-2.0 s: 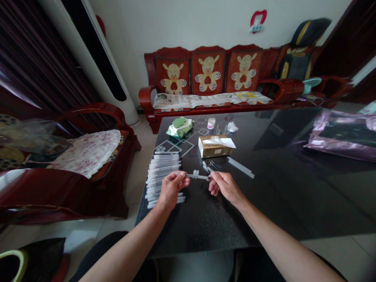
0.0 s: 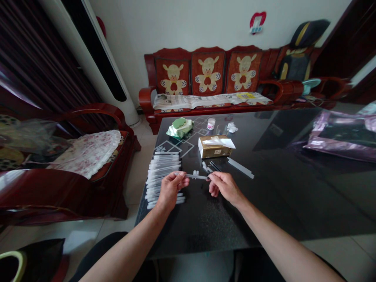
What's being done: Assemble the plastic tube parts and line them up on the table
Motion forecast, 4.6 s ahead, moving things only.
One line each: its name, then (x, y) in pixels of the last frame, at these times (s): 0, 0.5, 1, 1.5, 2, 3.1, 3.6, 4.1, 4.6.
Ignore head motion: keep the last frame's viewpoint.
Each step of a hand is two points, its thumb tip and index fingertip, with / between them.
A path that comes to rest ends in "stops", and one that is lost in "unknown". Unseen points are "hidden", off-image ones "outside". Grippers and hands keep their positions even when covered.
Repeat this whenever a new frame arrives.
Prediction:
translucent pen tube: (193, 176) (193, 178) (192, 178) (191, 177) (189, 178) (198, 206) (197, 207) (182, 185) (183, 186)
left hand: (185, 174)/(185, 174) (185, 174)/(186, 175) (185, 173)/(185, 175) (183, 173)/(184, 175) (183, 172)/(185, 173) (204, 195)/(211, 197) (204, 198)/(210, 201) (185, 176)/(189, 177) (185, 176)/(190, 179)
right hand: (210, 175)/(208, 183) (209, 176)/(208, 186) (207, 179)/(206, 187) (207, 179)/(206, 189) (204, 180)/(202, 188) (214, 182)/(214, 179) (215, 184)/(213, 182) (209, 182)/(207, 178) (199, 175)/(199, 169)

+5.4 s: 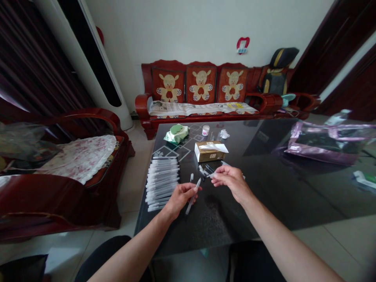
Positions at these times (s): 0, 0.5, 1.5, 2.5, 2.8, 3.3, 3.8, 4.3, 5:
translucent pen tube: (193, 197) (196, 199) (197, 199) (184, 181) (183, 177) (166, 158) stops
translucent pen tube: hidden hidden hidden hidden hidden hidden hidden (231, 169) (224, 171)
small translucent pen cap: (211, 175) (210, 180) (205, 190) (176, 167) (173, 165) hidden hidden hidden hidden
translucent pen tube: hidden hidden hidden hidden hidden hidden hidden (233, 167) (225, 169)
left hand: (198, 187)/(202, 190) (202, 192)/(206, 195) (204, 194)/(205, 201) (183, 174)/(183, 174) (174, 169)/(174, 166) (157, 164)/(153, 157) (170, 169)/(169, 164) (202, 198)/(209, 194) (200, 197)/(206, 195)
right hand: (213, 175)/(215, 175) (212, 179)/(214, 179) (207, 186)/(207, 189) (193, 192)/(194, 194) (193, 190)/(193, 188) (184, 193)/(182, 195) (190, 188)/(189, 188) (240, 172)/(239, 171) (230, 178)/(233, 177)

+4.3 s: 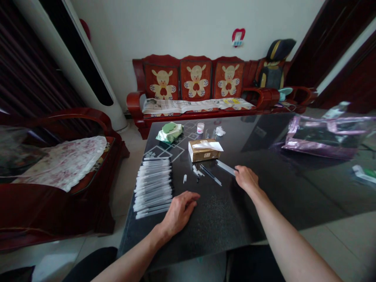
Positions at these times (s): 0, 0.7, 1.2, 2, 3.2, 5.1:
translucent pen tube: (226, 168) (219, 171) (220, 174) (179, 187) (180, 190) hidden
translucent pen tube: (228, 166) (220, 169) stops
translucent pen tube: (227, 168) (219, 171) (219, 171) (221, 174) stops
left hand: (194, 202)/(201, 199) (191, 201)/(198, 199) (190, 195)/(194, 193) (175, 179)/(177, 182) (179, 181)/(180, 186) unknown
right hand: (235, 171)/(234, 171) (225, 178)/(228, 177) (224, 174)/(224, 176) (201, 178)/(198, 177) (214, 178)/(213, 180) unknown

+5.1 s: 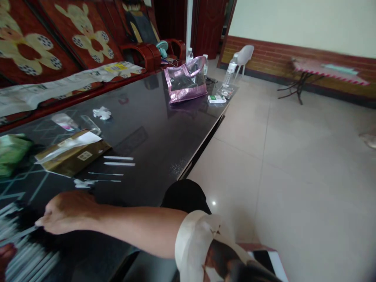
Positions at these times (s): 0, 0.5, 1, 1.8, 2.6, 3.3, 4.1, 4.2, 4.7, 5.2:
translucent pen tube: hidden hidden (35, 221) (20, 236) (13, 238) (17, 237) stops

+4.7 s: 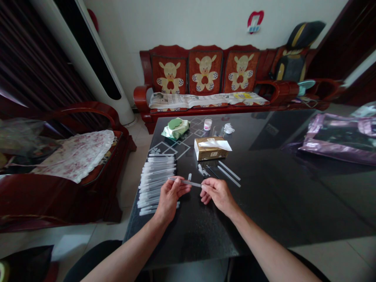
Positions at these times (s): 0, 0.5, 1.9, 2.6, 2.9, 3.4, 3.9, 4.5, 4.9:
right hand: (202, 185)/(201, 188) (203, 181)/(200, 186) (202, 190)/(203, 197) (204, 182)/(201, 196) (203, 188)/(201, 192) (203, 185)/(205, 196) (205, 184)/(201, 191) (201, 190)/(201, 200) (202, 189)/(200, 199)

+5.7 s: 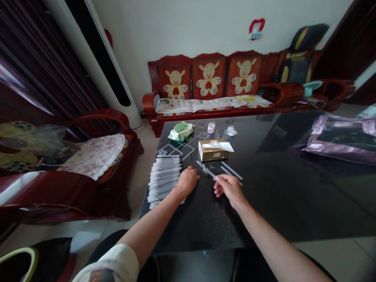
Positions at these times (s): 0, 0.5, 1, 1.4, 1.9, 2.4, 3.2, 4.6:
translucent pen tube: (209, 172) (201, 178) (195, 182) (195, 183) (193, 183) (193, 186) (194, 184) (168, 156)
small translucent pen cap: (187, 173) (182, 173) (180, 174) (181, 176) (179, 174) hidden hidden hidden
left hand: (198, 176)/(198, 176) (180, 170)/(180, 168) (179, 171)/(179, 170) (181, 172)/(181, 170) (181, 172)/(179, 173) (185, 176)/(187, 172) (187, 176)/(189, 173) (168, 190)/(172, 188)
right hand: (215, 176)/(214, 180) (214, 184)/(212, 189) (209, 187)/(207, 193) (207, 188)/(205, 192) (203, 190)/(202, 195) (198, 191)/(197, 198) (202, 186)/(200, 194) (229, 181)/(230, 183)

